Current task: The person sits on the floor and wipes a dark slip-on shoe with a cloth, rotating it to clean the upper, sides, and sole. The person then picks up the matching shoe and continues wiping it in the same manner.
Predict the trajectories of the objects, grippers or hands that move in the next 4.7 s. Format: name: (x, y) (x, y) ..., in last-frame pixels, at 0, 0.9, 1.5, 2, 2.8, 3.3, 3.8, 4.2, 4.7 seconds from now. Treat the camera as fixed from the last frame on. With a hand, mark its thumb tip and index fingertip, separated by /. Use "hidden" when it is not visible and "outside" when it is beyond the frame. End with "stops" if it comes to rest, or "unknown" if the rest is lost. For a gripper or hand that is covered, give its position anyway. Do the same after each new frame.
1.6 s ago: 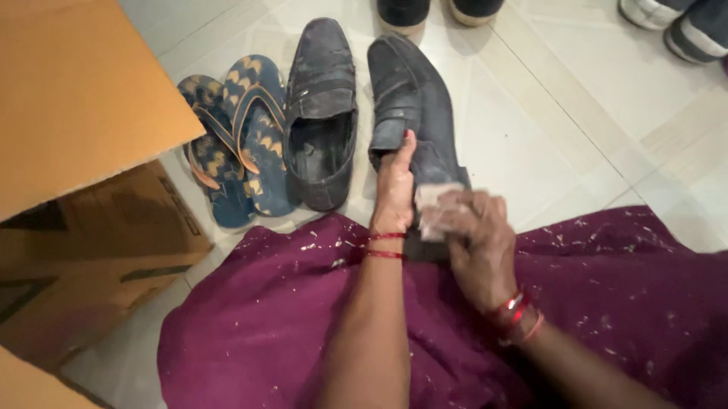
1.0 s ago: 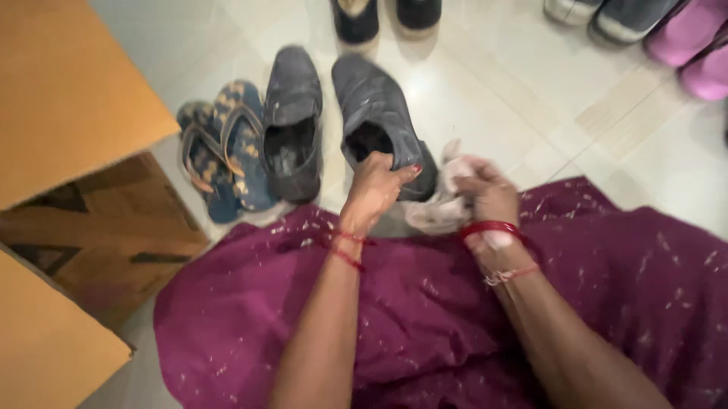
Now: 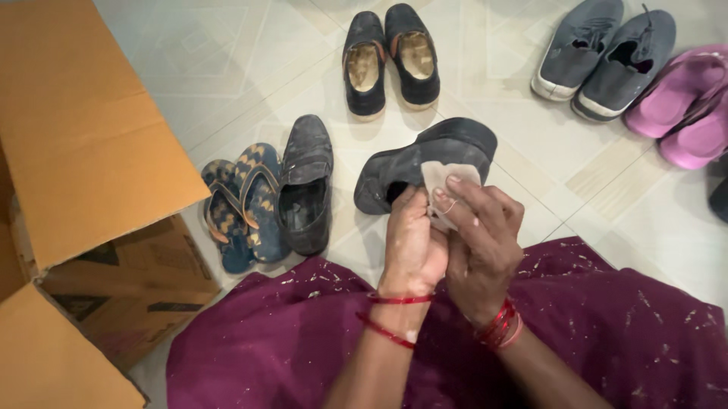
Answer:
dark gray slip-on shoe: (419, 162) (415, 164) (419, 172) (389, 184) (364, 212) stops
small whitish cloth: (447, 185) (455, 176) (481, 162) (481, 192) (415, 212) (431, 213) (434, 213) (451, 215) (447, 208)
left hand: (429, 174)/(445, 167) (424, 177)/(443, 175) (444, 188)/(450, 172) (345, 180)/(367, 174) (308, 211)/(321, 196) (303, 218)/(316, 203) stops
right hand: (466, 219)/(446, 192) (478, 200)/(459, 171) (492, 177)/(493, 142) (498, 176)/(499, 151) (432, 227)/(417, 196) (437, 228)/(434, 192) (445, 226)/(450, 197) (456, 233)/(464, 207) (447, 223)/(446, 195)

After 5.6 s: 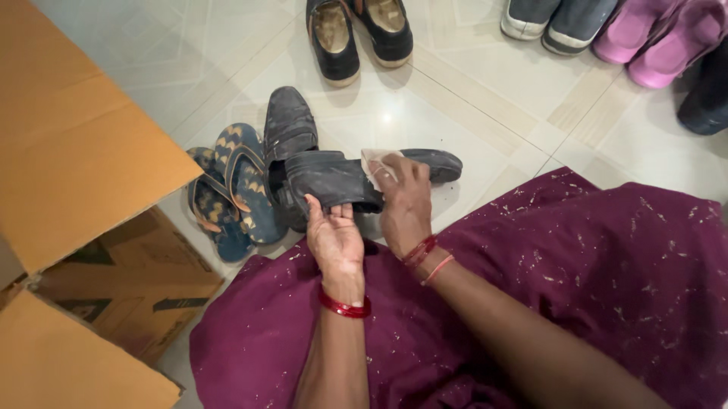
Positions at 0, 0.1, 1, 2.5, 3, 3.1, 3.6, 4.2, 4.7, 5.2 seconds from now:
dark gray slip-on shoe: (359, 180) (365, 177) (367, 177) (472, 98) (488, 120) (481, 114) stops
dark gray slip-on shoe: (289, 142) (289, 142) (289, 142) (289, 142) (289, 142) (289, 142) (294, 146) (363, 164) (357, 189) (336, 159)
small whitish cloth: (379, 166) (395, 164) (393, 167) hidden hidden (415, 225) (425, 197) (440, 193) (417, 156) (342, 152)
left hand: (304, 196)/(316, 180) (304, 198)/(314, 179) (308, 198)/(318, 182) (515, 148)/(509, 152) (496, 150)/(495, 154) (436, 138)/(438, 135) (313, 187)/(319, 191) (374, 213)/(370, 202) (398, 216)/(389, 223) (309, 167)/(341, 157)
right hand: (411, 185)/(382, 160) (419, 178)/(399, 150) (404, 169)/(393, 151) (422, 218)/(416, 211) (419, 200)/(413, 188) (424, 194)/(420, 179) (434, 191)/(430, 173) (452, 183)/(449, 168) (427, 142)/(420, 113) (364, 149)/(340, 139)

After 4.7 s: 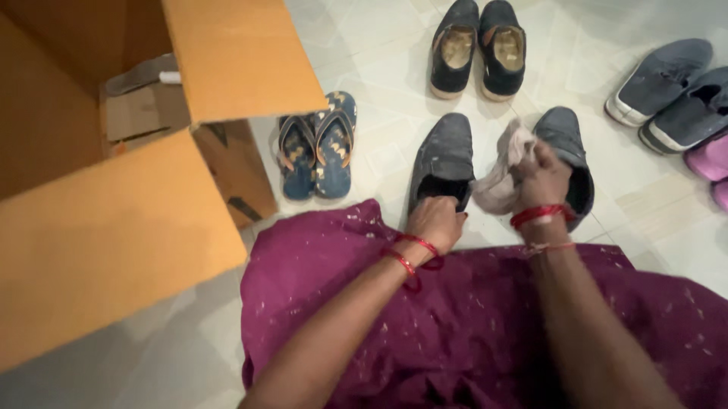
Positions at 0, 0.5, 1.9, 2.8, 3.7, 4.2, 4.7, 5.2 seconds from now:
dark gray slip-on shoe: (441, 176) (430, 153) (438, 157) (435, 162) (435, 171) stops
small whitish cloth: (504, 170) (440, 143) (450, 169) (446, 131) (457, 114) (457, 114) (475, 118) (482, 121)
left hand: (464, 215)/(451, 218) (402, 147)/(427, 153) (398, 147)/(417, 160) (425, 147)/(444, 155) (414, 161)/(427, 183) (420, 153)/(429, 170) stops
right hand: (520, 161)/(523, 136) (461, 148)/(444, 131) (462, 171)/(445, 168) (457, 137)/(450, 120) (469, 118)/(452, 105) (469, 119)/(452, 108) (489, 123)/(476, 111) (487, 129)/(488, 111)

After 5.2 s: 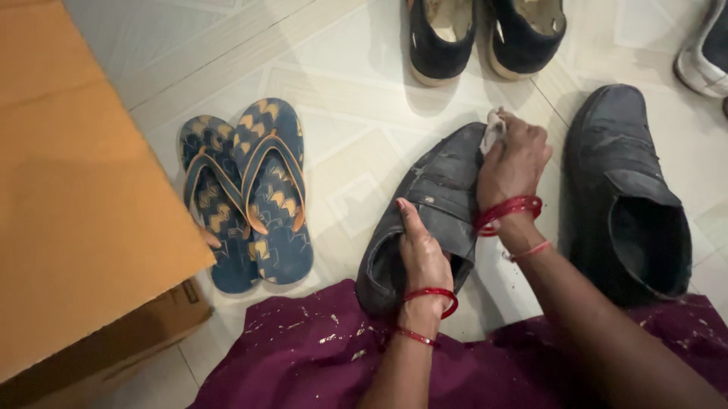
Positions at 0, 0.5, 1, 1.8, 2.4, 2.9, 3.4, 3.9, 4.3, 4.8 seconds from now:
dark gray slip-on shoe: (430, 214) (437, 227) (434, 218) (430, 191) (430, 197) (430, 195) (425, 194) (420, 197) stops
small whitish cloth: (493, 133) (492, 274) (490, 217) (461, 205) (451, 219) (453, 234) (465, 239) (455, 237) (465, 202) (463, 196)
left hand: (400, 204)/(413, 207) (410, 210)/(426, 203) (492, 271)/(459, 255) (422, 206)/(432, 225) (417, 204)/(423, 226) (419, 202)/(429, 222) (414, 199)/(409, 222) (409, 200)/(418, 215) (415, 195)/(415, 224) (409, 201)/(428, 209)
right hand: (501, 145)/(502, 115) (506, 259)/(498, 242) (497, 228)/(495, 198) (473, 232)/(474, 200) (462, 247)/(460, 217) (465, 262)/(463, 233) (471, 251)/(467, 241) (467, 246)/(466, 233) (475, 216)/(475, 209) (477, 200)/(477, 194)

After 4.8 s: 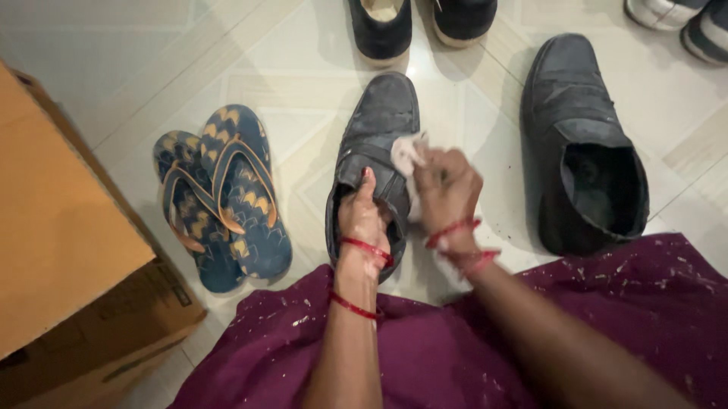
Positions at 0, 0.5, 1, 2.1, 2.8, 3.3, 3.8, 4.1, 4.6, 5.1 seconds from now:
dark gray slip-on shoe: (375, 167) (376, 167) (373, 170) (380, 179) (369, 168) (372, 173) (391, 161) (392, 175) (393, 175) (403, 187)
small whitish cloth: (407, 158) (411, 144) (400, 144) (501, 219) (387, 192) (366, 148) (386, 193) (400, 260) (404, 240) (491, 285)
left hand: (366, 173)/(387, 179) (372, 171)/(379, 190) (370, 171)/(384, 186) (394, 206)/(392, 217) (368, 199)/(385, 201) (374, 198)/(385, 216) (364, 191)/(386, 219) (339, 208)/(359, 186) (342, 207)/(366, 181) (438, 217)/(422, 246)
right hand: (420, 159)/(420, 154) (421, 152)/(417, 139) (415, 154)/(409, 141) (514, 213)/(505, 192) (402, 203)/(397, 188) (384, 154)/(376, 135) (403, 209)/(389, 194) (410, 277)/(395, 263) (418, 253)/(408, 241) (510, 274)/(498, 257)

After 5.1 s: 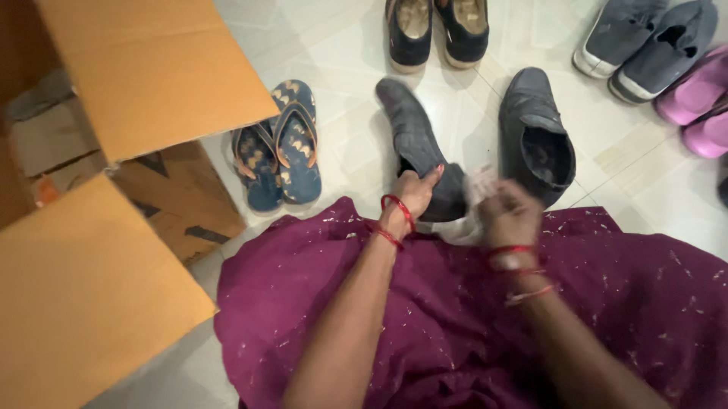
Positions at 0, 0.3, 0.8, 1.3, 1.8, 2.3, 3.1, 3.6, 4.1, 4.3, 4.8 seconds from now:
dark gray slip-on shoe: (419, 148) (409, 162) (393, 172) (389, 173) (391, 176) (390, 175) (375, 139) (376, 135) (378, 145) (393, 141) (395, 133)
small whitish cloth: (474, 204) (504, 145) (452, 131) (453, 132) (462, 130) (468, 134) (380, 101) (387, 98) (360, 110) (419, 131) (430, 146)
left hand: (441, 169)/(425, 198) (427, 159)/(450, 162) (432, 167)/(447, 176) (421, 161)/(442, 169) (416, 165)/(438, 169) (409, 165)/(436, 161) (363, 142)/(390, 131) (367, 145)/(384, 138) (393, 161)/(402, 173) (375, 149)/(396, 143) (366, 143)/(384, 140)
right hand: (487, 197)/(480, 184) (521, 154)/(517, 128) (465, 138)/(453, 114) (467, 131)/(456, 111) (476, 131)/(470, 112) (482, 136)/(476, 125) (409, 118)/(389, 86) (413, 103)/(399, 87) (384, 110)/(359, 97) (435, 147)/(416, 116) (440, 162)/(428, 129)

